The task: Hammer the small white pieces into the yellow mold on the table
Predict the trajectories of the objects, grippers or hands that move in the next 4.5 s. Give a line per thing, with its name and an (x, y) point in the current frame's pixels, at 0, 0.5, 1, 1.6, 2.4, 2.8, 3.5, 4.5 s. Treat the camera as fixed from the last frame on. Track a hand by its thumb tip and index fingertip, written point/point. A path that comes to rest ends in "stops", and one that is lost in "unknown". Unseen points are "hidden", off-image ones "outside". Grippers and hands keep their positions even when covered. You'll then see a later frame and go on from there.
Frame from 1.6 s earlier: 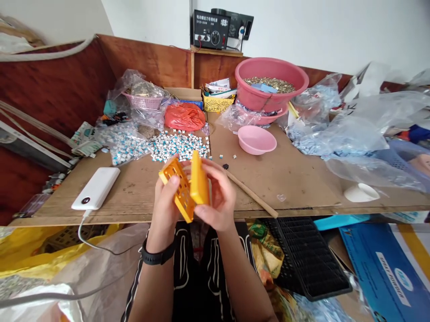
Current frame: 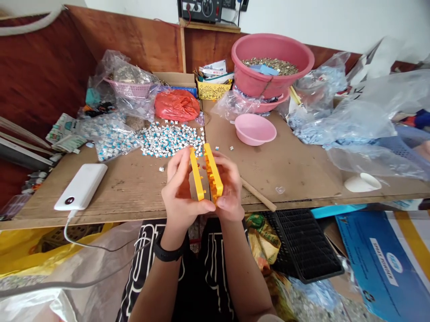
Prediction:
yellow mold plate with square holes: (196, 174) (197, 172) (202, 181) (202, 173) (197, 183) (198, 186) (199, 167) (205, 171)
yellow mold base plate: (213, 172) (204, 170) (211, 178) (204, 186) (198, 198) (198, 195) (209, 177) (207, 176)
left hand: (217, 211)/(190, 151) (215, 200)/(193, 151) (228, 215)/(200, 153) (194, 184)/(192, 176) (182, 187)/(187, 181) (186, 192)/(190, 185) (199, 186)/(196, 174) (207, 181)/(197, 171)
right hand: (196, 201)/(210, 154) (198, 193)/(200, 158) (219, 193)/(208, 167) (215, 180)/(209, 168) (214, 188)/(209, 184) (204, 195)/(202, 185) (235, 173)/(233, 160) (223, 173)/(217, 167)

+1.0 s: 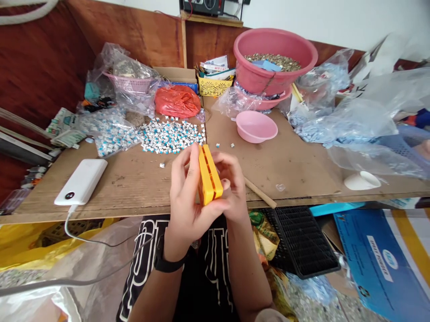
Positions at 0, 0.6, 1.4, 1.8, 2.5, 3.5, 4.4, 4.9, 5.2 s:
yellow mold plate with square holes: (205, 175) (203, 167) (199, 177) (201, 180) (201, 162) (206, 166) (205, 162) (206, 170) (206, 166)
yellow mold base plate: (214, 173) (206, 181) (200, 192) (200, 190) (211, 172) (208, 171) (208, 171) (206, 175) (207, 171)
left hand: (230, 209)/(203, 147) (196, 178)/(194, 171) (185, 181)/(188, 176) (188, 186)/(192, 180) (201, 181)/(197, 170) (209, 177)/(199, 167) (202, 177)/(196, 163) (203, 176)/(203, 171) (212, 179)/(206, 166)
right hand: (222, 188)/(210, 162) (217, 175)/(211, 163) (216, 182)/(211, 179) (207, 189)/(205, 180) (237, 169)/(235, 156) (225, 169)/(219, 163) (229, 164)/(221, 154) (202, 175)/(199, 170) (228, 164)/(218, 160)

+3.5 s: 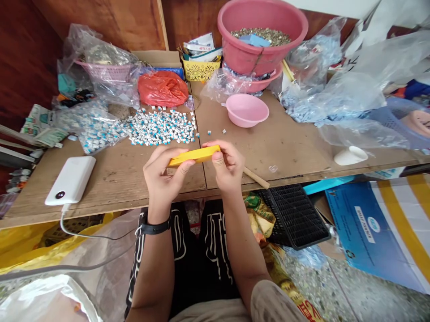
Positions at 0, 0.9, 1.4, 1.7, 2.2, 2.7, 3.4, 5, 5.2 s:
small wooden-handled hammer: (248, 173) (248, 173) (248, 173) (248, 173) (248, 173) (248, 173) (248, 173) (216, 141) (225, 135)
yellow mold plate with square holes: (194, 153) (193, 149) (194, 157) (194, 153) (193, 164) (188, 159) (189, 163) (192, 166) (192, 166)
left hand: (197, 163)/(187, 154) (189, 163)/(183, 150) (192, 163)/(191, 158) (202, 165)/(194, 153) (193, 166)/(194, 161) (190, 177)/(192, 172) (154, 162)/(154, 163) (179, 143)/(183, 144) (181, 141)/(184, 144)
right hand: (212, 153)/(207, 148) (217, 148)/(209, 139) (189, 161)/(186, 156) (216, 148)/(207, 146) (186, 171)/(190, 163) (188, 166)/(195, 151) (186, 179)/(185, 164) (222, 169)/(217, 176) (225, 164)/(220, 172)

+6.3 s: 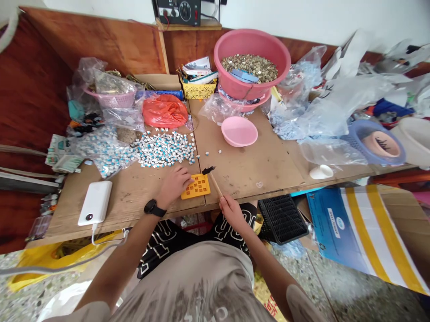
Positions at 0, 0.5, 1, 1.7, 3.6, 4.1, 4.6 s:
small wooden-handled hammer: (216, 185) (207, 189) (224, 182) (227, 181) (225, 185) (225, 184) hidden
left hand: (194, 180)/(190, 185) (182, 181)/(180, 174) (190, 161)/(190, 163) (191, 169)/(192, 169) (194, 161)/(195, 162) (195, 166)/(194, 168) (190, 187)/(190, 188)
right hand: (219, 198)/(218, 204) (214, 204)/(211, 205) (225, 194)/(221, 198) (229, 191)/(223, 195) (228, 197)/(221, 201) (229, 197)/(221, 203) unknown

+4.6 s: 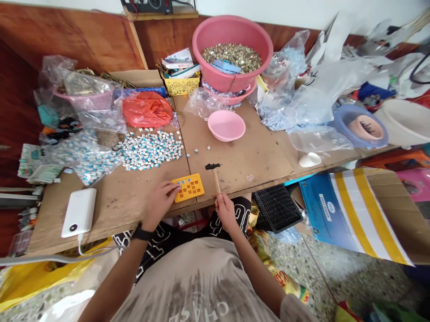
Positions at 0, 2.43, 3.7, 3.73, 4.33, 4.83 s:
small wooden-handled hammer: hidden (222, 188) (217, 182) (218, 180) (217, 187) (216, 187)
left hand: (179, 187)/(180, 188) (191, 177)/(191, 179) (180, 166)/(182, 164) (180, 164)/(182, 163) (159, 194)/(161, 186) (65, 199)/(66, 198)

